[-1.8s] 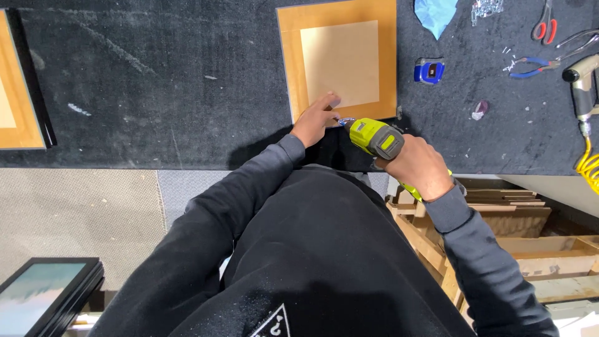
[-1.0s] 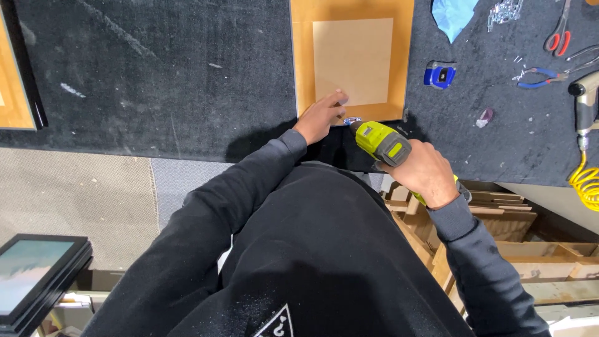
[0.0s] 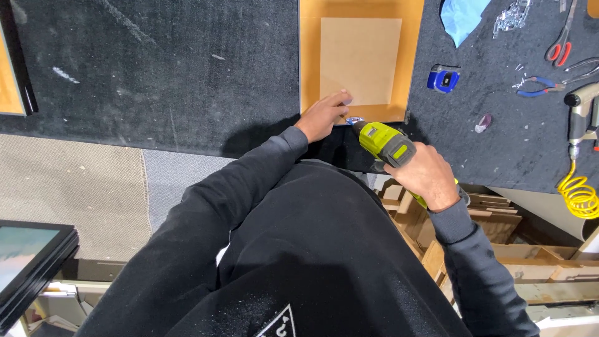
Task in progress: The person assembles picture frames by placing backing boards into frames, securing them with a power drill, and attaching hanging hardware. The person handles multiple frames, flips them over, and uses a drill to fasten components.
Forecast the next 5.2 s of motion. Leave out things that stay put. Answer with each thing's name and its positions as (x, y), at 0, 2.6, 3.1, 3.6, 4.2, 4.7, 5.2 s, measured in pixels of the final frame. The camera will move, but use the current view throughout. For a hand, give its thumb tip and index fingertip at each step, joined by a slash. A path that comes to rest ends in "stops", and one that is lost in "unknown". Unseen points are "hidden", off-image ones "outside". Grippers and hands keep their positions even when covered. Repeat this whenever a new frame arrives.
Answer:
lime green cordless drill: (387, 145) hidden hidden hidden hidden hidden (489, 145)
black square picture frame with leaf print: (359, 60) (383, 152) (187, 138) outside outside outside outside
left hand: (341, 111)/(344, 116) (386, 180)/(377, 164) (201, 131)/(190, 90) outside outside outside outside

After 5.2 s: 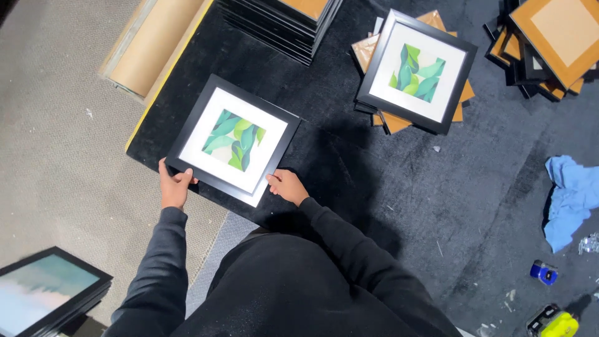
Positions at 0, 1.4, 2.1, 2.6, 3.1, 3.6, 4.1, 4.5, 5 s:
black square picture frame with leaf print: (416, 72) (392, 160) (441, 250) (468, 254) (485, 240) (473, 266) (501, 209) (507, 201) (518, 233)
left hand: (189, 171)/(169, 157) (357, 159)/(355, 148) (441, 218)/(440, 215) (516, 260)/(506, 235) (505, 245)/(495, 221) (441, 283)/(472, 277) (490, 229)/(488, 207) (413, 266)/(412, 272) (415, 273)/(417, 278)
right hand: (269, 177)/(270, 185) (342, 224)/(340, 222) (512, 282)/(561, 253) (569, 277)/(576, 265) (579, 276)/(593, 264) (509, 323)/(519, 319) (596, 263)/outside outside outside

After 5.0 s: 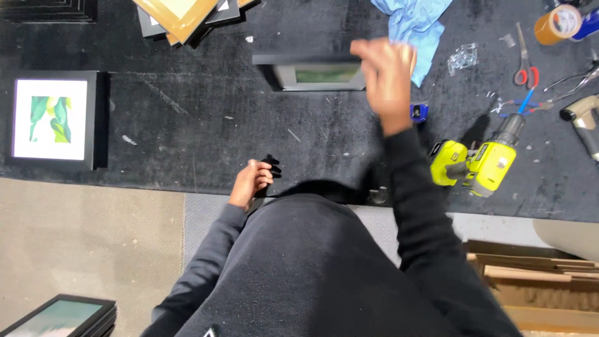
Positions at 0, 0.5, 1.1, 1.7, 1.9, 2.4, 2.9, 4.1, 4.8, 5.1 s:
black square picture frame with leaf print: (318, 73) (317, 138) (324, 130) (333, 119) stops
blue tape measure: (419, 112) (419, 112) (409, 113) (360, 140) (326, 161) (292, 192) (274, 188) (272, 171) stops
left hand: (252, 161)/(269, 168) (268, 162)/(279, 169) (295, 188)/(296, 169) (298, 168)/(303, 144) (318, 151)/(325, 149) (300, 181)/(304, 192) (283, 189)/(280, 194) (285, 161)/(284, 170) stops
right hand: (369, 64)/(350, 55) (346, 181)/(339, 172) (401, 118)/(426, 92) (349, 144)/(356, 128) (311, 172)/(322, 147) (298, 185)/(291, 181) (356, 175)/(365, 167) (332, 153)/(336, 156) (335, 156)/(337, 158) (337, 157)/(340, 159)

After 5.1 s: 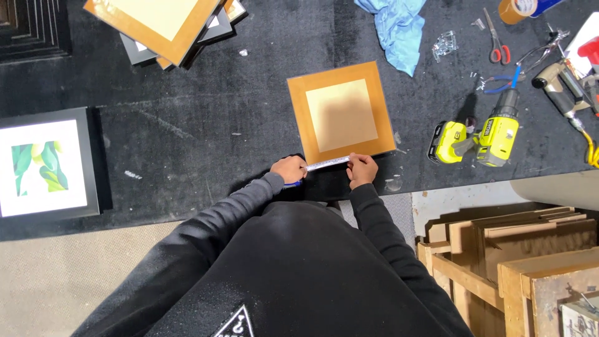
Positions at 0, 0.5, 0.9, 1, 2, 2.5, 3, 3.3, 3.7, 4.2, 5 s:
blue tape measure: (292, 182) (297, 184) (305, 195) (313, 199) (409, 156) (418, 124) (428, 91) stops
small metal hanger: hidden hidden hidden hidden hidden hidden (479, 36) (557, 17) (493, 108) (367, 160) (353, 158)
left hand: (305, 169)/(304, 177) (307, 181)/(308, 188) (317, 193)/(315, 202) (326, 197)/(321, 206) (427, 129)/(424, 143) (446, 79)/(443, 77) (438, 93)/(436, 76) (413, 112)/(414, 98) (466, 132)/(463, 110) (364, 162)/(361, 158) (346, 164)/(347, 154)
right hand: (350, 155)/(353, 156) (352, 163)/(353, 164) (351, 185)/(350, 185) (355, 192)/(353, 190) (500, 123)/(499, 119) (463, 48)/(468, 37) (470, 46)/(471, 35) (545, 30)/(547, 14) (488, 108)/(495, 96) (363, 163)/(362, 154) (358, 161)/(358, 156)

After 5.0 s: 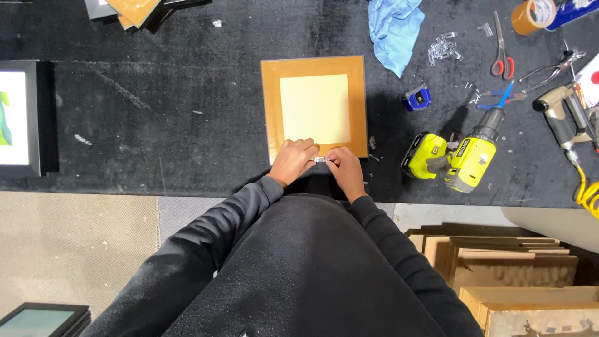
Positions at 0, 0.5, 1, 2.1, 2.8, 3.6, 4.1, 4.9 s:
lime green cordless drill: (461, 161) (461, 161) (461, 161) (461, 161) (495, 179) (502, 180) (514, 177) (518, 178)
left hand: (314, 164)/(316, 154) (314, 163)/(312, 157) (314, 163)/(310, 158) (315, 143)/(323, 139) (465, 90)/(470, 80) (474, 86)/(476, 88) (472, 85)/(469, 90) (319, 99)/(319, 98)
right hand: (328, 163)/(328, 157) (327, 161)/(328, 156) (327, 160)/(328, 155) (411, 192)/(431, 196) (456, 179)/(472, 173) (463, 183)/(472, 177) (477, 175)/(484, 167) (482, 173)/(491, 171)

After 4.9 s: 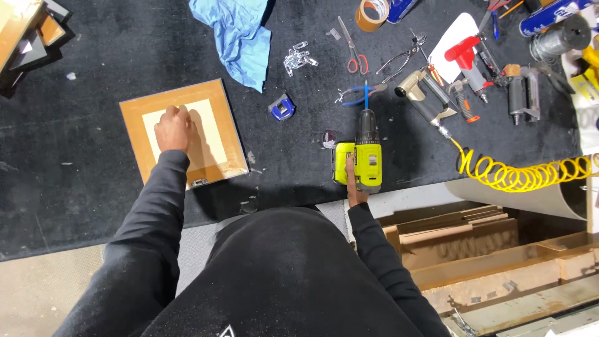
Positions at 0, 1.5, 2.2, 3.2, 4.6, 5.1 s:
lime green cordless drill: (366, 161) (244, 223) (225, 219) (183, 191) (161, 187) (164, 185)
small screw: hidden (151, 186) (154, 179) (215, 171) hidden hidden
left hand: (188, 123)/(185, 122) (150, 188)/(152, 178) (151, 179)/(158, 172) (207, 167)/(218, 171) (206, 178)/(211, 156) (200, 179)/(207, 158)
right hand: (343, 162)/(354, 158) (241, 235)/(244, 220) (232, 231)/(233, 214) (193, 204)/(217, 196) (172, 205)/(205, 190) (179, 203)/(208, 195)

